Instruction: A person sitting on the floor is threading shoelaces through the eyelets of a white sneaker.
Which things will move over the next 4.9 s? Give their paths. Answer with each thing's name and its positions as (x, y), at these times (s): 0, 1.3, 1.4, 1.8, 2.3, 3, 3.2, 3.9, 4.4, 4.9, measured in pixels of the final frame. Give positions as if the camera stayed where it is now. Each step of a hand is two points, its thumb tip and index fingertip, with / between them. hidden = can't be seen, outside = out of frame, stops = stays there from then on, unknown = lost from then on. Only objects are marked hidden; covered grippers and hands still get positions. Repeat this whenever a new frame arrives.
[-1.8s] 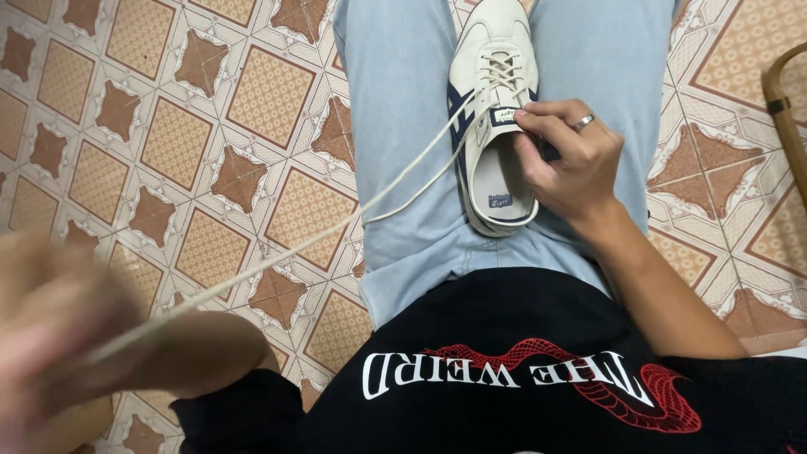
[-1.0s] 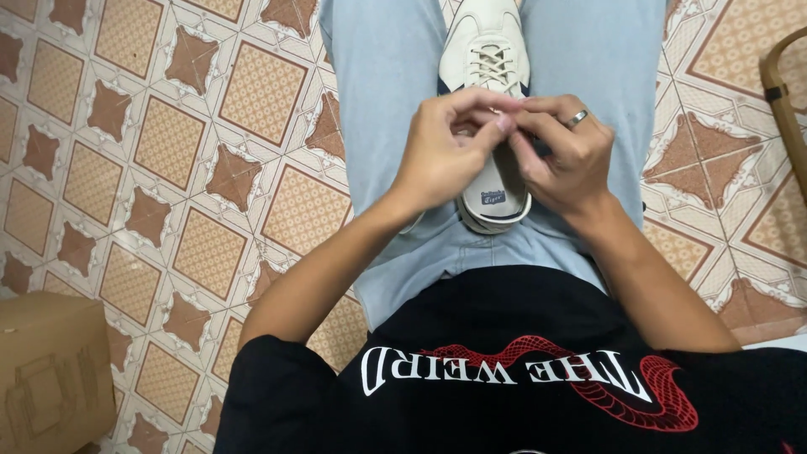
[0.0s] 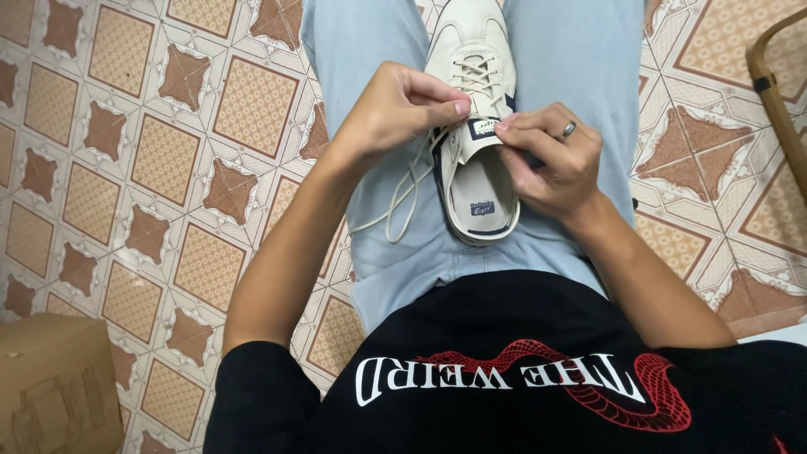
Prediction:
white shoelace: (435, 139) (433, 144) (433, 144) (438, 139) (436, 137) (439, 138) (443, 137) (461, 121) (461, 125) (415, 169)
left hand: (462, 113)/(466, 102) (460, 112)/(455, 112) (456, 114)/(451, 114) (439, 104)/(434, 100) (448, 117)/(444, 111) (453, 115)/(441, 108) (460, 114)/(454, 111) (467, 121)/(474, 118) (470, 113)/(468, 88) (483, 114)/(488, 97)

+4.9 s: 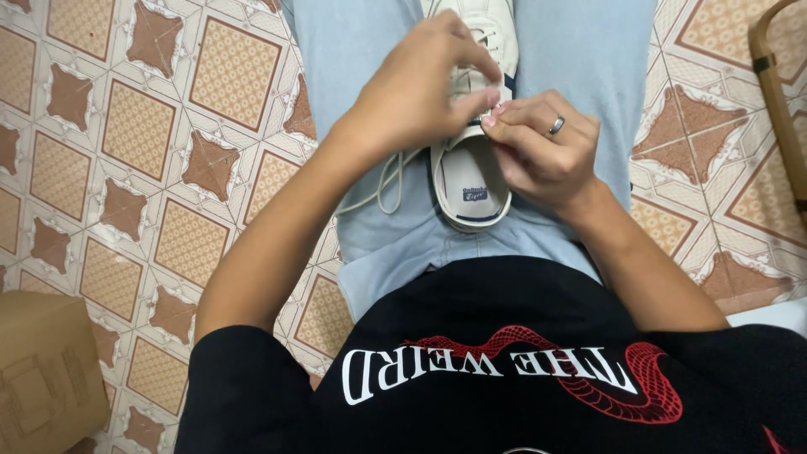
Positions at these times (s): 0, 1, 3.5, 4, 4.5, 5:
white sneaker with navy stripes: (474, 106) (469, 116) (444, 104) stops
white shoelace: (410, 154) (424, 123) (464, 85) stops
left hand: (484, 96)/(489, 78) (571, 61)/(570, 60) (402, 112)/(400, 120) (343, 120)/(345, 137) (314, 131)/(310, 141) (389, 110)/(389, 95)

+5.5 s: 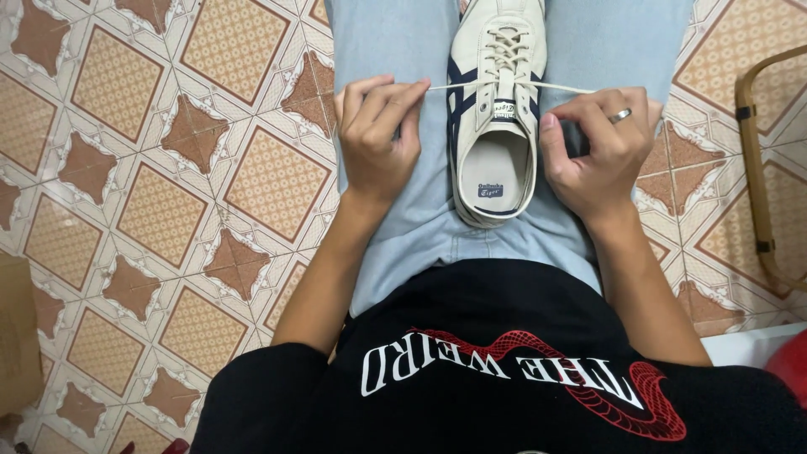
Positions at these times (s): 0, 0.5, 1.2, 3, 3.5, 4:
white shoelace: (508, 81) (505, 80) (505, 79) hidden hidden (542, 86)
left hand: (418, 96)/(425, 82) (418, 97)/(424, 72) (333, 117)/(336, 118) (351, 150)/(349, 143) (451, 135)/(451, 127) (454, 127)/(450, 131)
right hand: (547, 116)/(553, 119) (548, 114)/(553, 118) (537, 103)/(544, 110) unknown

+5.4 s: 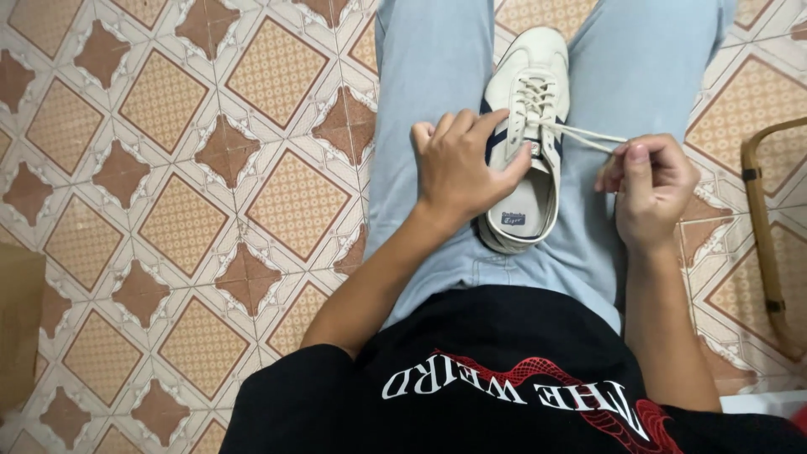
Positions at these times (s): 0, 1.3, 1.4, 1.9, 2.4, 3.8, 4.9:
white shoelace: (557, 127) (530, 112) (525, 106) (525, 107) (525, 109) (518, 107) (504, 110)
left hand: (527, 146)/(503, 109) (504, 144)/(507, 136) (500, 143)/(504, 130) (497, 136)/(502, 130) (501, 140)/(508, 128) (500, 108)/(504, 109) (442, 79)/(437, 66)
right hand: (635, 143)/(624, 153) (540, 84)/(530, 103) (537, 93)/(530, 107) (528, 123)/(530, 130) (522, 129)/(522, 134) (517, 113)/(523, 131) (528, 121)/(534, 136)

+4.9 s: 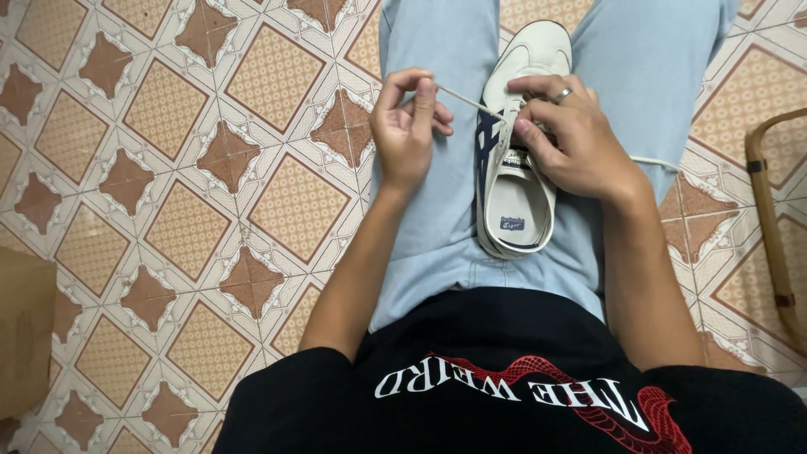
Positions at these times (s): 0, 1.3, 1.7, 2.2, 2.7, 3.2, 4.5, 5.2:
white sneaker with navy stripes: (520, 141) (523, 142) (523, 140) (525, 141) (530, 147) stops
white shoelace: (494, 115) (504, 119) (511, 119) stops
left hand: (431, 85)/(427, 72) (417, 84)/(417, 79) (485, 110)/(492, 86) (507, 121)/(507, 117) (477, 104)/(477, 110) (451, 95)/(454, 100) (480, 104)/(476, 104) (460, 99)/(460, 100)
right hand: (518, 126)/(525, 140) (537, 128)/(536, 144) (539, 125)/(536, 136) (542, 116)/(542, 137) (536, 116)/(542, 139) (529, 121)/(533, 136) (535, 123)/(536, 138) (531, 137)/(533, 144)

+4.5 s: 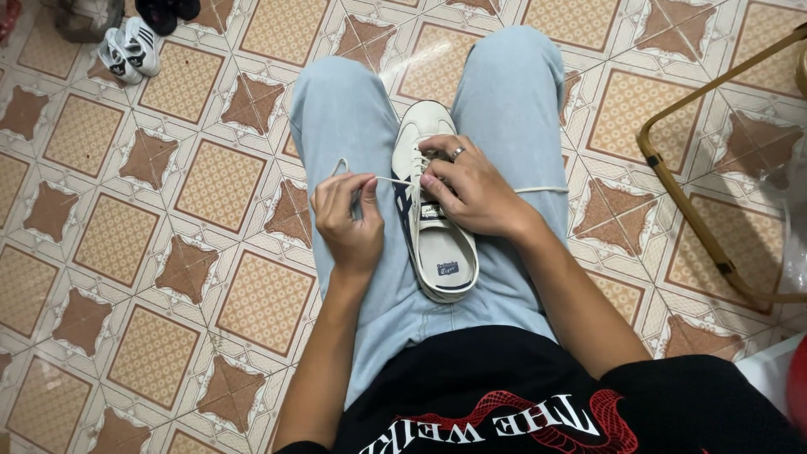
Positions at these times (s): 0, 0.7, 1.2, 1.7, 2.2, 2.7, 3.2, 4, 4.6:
white shoelace: (410, 183) (408, 184) (408, 184) (407, 184) (409, 184) (430, 178) (432, 183) (437, 186) (443, 185)
left hand: (375, 176)/(372, 177) (354, 178)/(357, 178) (320, 184)/(319, 181) (291, 195)/(292, 191) (270, 207)/(275, 203) (271, 213)/(275, 207) (407, 194)/(400, 173) (396, 200)/(389, 207) (395, 199)/(397, 186)
right hand: (424, 180)/(432, 189) (428, 190)/(434, 194) (429, 186)/(432, 192) (429, 182)/(431, 186) (437, 169)/(435, 173) (472, 185)/(479, 182) (460, 187)/(466, 180) (491, 190)/(496, 192) (558, 186)/(553, 206)

